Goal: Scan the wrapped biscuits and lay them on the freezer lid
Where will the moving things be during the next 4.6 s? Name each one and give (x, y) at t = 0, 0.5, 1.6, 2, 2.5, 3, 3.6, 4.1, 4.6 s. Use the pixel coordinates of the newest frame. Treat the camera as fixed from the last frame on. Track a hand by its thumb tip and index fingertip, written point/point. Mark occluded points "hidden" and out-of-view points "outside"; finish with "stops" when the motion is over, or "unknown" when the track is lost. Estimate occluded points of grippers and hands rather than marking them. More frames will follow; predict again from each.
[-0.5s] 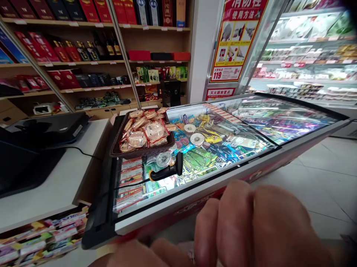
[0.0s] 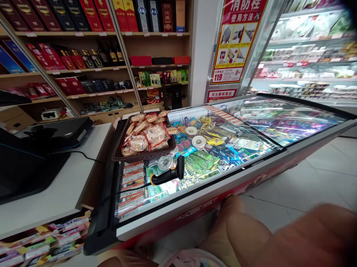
black handheld barcode scanner: (173, 171) (173, 171) (173, 171) (173, 171) (178, 171) (163, 148) (152, 116) (153, 116) (141, 114)
wrapped round biscuit pack: (156, 135) (156, 135) (156, 135) (156, 135) (156, 135) (168, 123) (182, 112) (182, 114) (203, 123)

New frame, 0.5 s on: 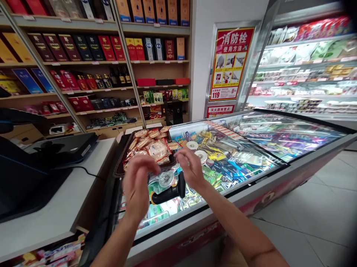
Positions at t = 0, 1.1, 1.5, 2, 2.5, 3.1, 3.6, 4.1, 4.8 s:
black handheld barcode scanner: (175, 189) (175, 189) (175, 189) (180, 190) (166, 165) (156, 134) (157, 134) (146, 132) (148, 133)
wrapped round biscuit pack: (158, 151) (158, 151) (158, 151) (158, 151) (171, 140) (184, 129) (184, 131) (204, 139) hidden
left hand: (142, 168)/(151, 165) (135, 128)/(138, 146) (138, 129)/(140, 147) (174, 211)/(175, 189) (161, 177)/(163, 162) (161, 145)/(155, 144) (161, 144)/(158, 143) (152, 140)/(146, 143) (152, 141)/(147, 143)
right hand: (180, 158)/(176, 162) (176, 119)/(176, 138) (173, 122)/(175, 140) (163, 141)/(173, 146) (171, 133)/(177, 133) (187, 123)/(190, 125) (187, 124)/(190, 126) (207, 135)/(214, 133) (176, 135)/(179, 133)

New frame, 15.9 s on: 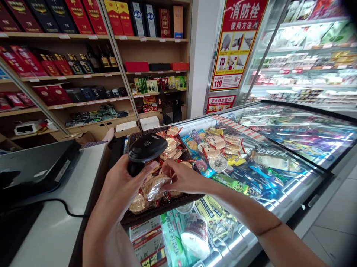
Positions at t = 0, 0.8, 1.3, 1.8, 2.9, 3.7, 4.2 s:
black handheld barcode scanner: (146, 151) (176, 164) (155, 155) (147, 153) (173, 159) (156, 155) (156, 155)
wrapped round biscuit pack: (157, 187) (196, 147) (230, 131) hidden hidden hidden hidden
wrapped round biscuit pack: hidden hidden (172, 168) (172, 168) (213, 144) (246, 140) hidden
wrapped round biscuit pack: hidden hidden (185, 168) (185, 168) (185, 168) (185, 168) (178, 177)
left hand: (156, 163)/(146, 162) (181, 177)/(175, 169) (166, 169)/(154, 163) (158, 161)/(145, 170) (178, 172)/(173, 165) (163, 166)/(156, 162) (166, 164)/(156, 160)
right hand: (161, 191)/(163, 173) (193, 133)/(199, 137) (237, 127)/(241, 126) (185, 153)/(190, 150) (207, 139)/(209, 138) (245, 135)/(248, 137) (175, 174)/(182, 165)

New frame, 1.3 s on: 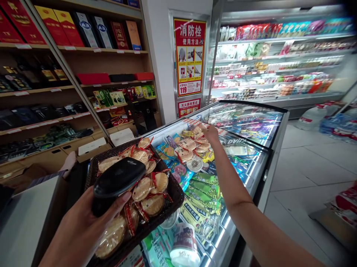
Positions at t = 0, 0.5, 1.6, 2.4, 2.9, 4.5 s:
black handheld barcode scanner: (118, 182) (105, 182) (141, 180) (120, 181) (119, 181) (112, 179)
wrapped round biscuit pack: (142, 188) (142, 188) (177, 154) (213, 140) hidden hidden
wrapped round biscuit pack: (160, 182) (160, 182) (160, 182) (160, 182) (153, 196) (206, 140)
left hand: (131, 195)/(120, 190) (120, 189)/(107, 203) (146, 194)/(143, 186) (129, 191)/(123, 187) (130, 190)/(122, 186) (120, 188)/(109, 193)
right hand: (203, 129)/(207, 128) (158, 167)/(164, 162) (175, 148)/(178, 147) (212, 135)/(214, 136) (150, 194)/(158, 180) (207, 135)/(212, 131)

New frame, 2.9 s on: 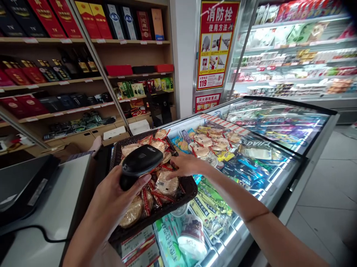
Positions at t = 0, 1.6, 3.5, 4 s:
black handheld barcode scanner: (140, 163) (133, 161) (135, 160) (132, 161)
wrapped round biscuit pack: (167, 182) (224, 136) hidden hidden
wrapped round biscuit pack: hidden (159, 147) (224, 130) hidden
left hand: (149, 173)/(142, 168) (141, 169)/(130, 173) (141, 169)/(133, 171) (142, 170)/(132, 174)
right hand: (164, 180)/(172, 169) (226, 132)/(231, 128) (228, 129)/(227, 129) (169, 186)/(169, 173)

